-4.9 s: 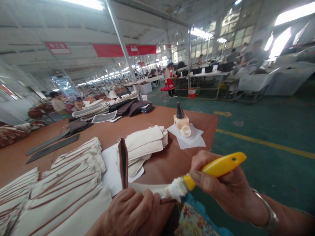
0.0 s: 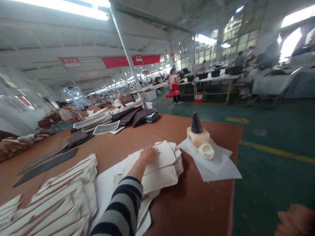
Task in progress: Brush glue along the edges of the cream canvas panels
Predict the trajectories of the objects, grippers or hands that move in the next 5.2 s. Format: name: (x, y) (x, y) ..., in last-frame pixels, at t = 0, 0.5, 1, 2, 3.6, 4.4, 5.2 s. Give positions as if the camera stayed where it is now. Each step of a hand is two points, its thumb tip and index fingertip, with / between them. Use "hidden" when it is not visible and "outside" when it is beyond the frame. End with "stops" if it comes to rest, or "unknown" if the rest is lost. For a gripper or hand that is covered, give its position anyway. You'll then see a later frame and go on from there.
yellow-handled glue brush: hidden hidden outside hidden hidden (217, 150) (249, 180)
cream canvas panel with brown trim: (152, 160) (157, 163) (163, 202) hidden hidden outside outside
left hand: (156, 151)/(154, 147) (159, 149)/(157, 146) (169, 175)/(164, 177) outside outside (162, 227)/(157, 228) (173, 219)/(169, 223)

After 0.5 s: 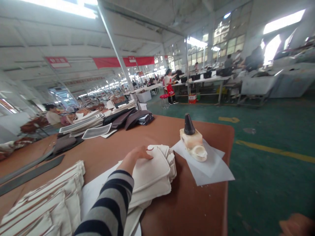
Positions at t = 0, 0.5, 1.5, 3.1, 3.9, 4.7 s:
yellow-handled glue brush: hidden outside hidden hidden (209, 152) (240, 187)
cream canvas panel with brown trim: (148, 169) (148, 227) hidden hidden outside outside
left hand: (150, 153)/(149, 150) (159, 184)/(153, 186) outside outside outside (165, 233)/outside

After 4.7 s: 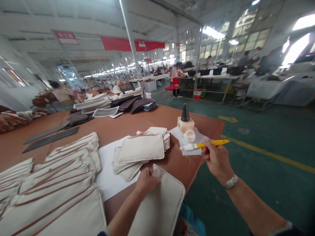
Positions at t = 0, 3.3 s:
yellow-handled glue brush: (204, 145) (222, 156)
left hand: (157, 173)/(153, 176) (160, 136)/(158, 136)
right hand: (204, 139)/(203, 145) (222, 147)/(220, 151)

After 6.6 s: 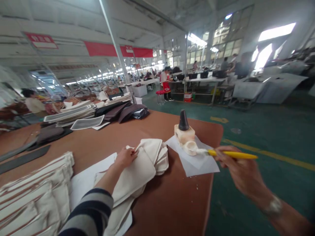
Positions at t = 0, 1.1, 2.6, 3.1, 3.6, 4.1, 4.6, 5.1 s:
yellow-handled glue brush: (224, 154) (246, 163) hidden hidden outside (242, 219) (212, 225) outside
cream canvas panel with brown trim: (130, 176) outside hidden outside outside outside outside outside
left hand: (136, 155)/(134, 152) outside/(160, 234) unknown
right hand: (213, 150)/(210, 149) (243, 156)/(236, 163) unknown

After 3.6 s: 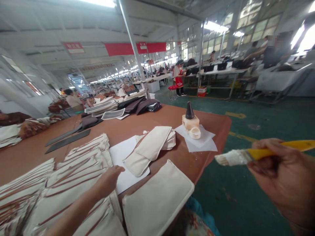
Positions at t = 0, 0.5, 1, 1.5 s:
yellow-handled glue brush: (238, 155) (211, 156) (191, 153) (216, 152)
cream canvas panel with brown trim: (157, 199) (168, 193) (179, 196) (184, 202)
left hand: (130, 177)/(132, 174) (168, 167)/(165, 166) (178, 176)/(177, 175) (177, 185)/(178, 187)

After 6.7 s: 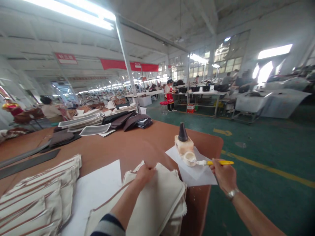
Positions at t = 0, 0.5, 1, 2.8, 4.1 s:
yellow-handled glue brush: (214, 163) (218, 169) (235, 196) outside (211, 224)
cream canvas panel with brown trim: (150, 200) (171, 220) outside outside outside
left hand: (156, 166)/(154, 166) (169, 186)/(168, 184) (176, 223)/(176, 222) (108, 224)/(112, 214) outside
right hand: (211, 156)/(210, 162) (213, 161)/(210, 166) (236, 187)/(230, 192) (283, 213)/(283, 225) (206, 207)/(205, 218)

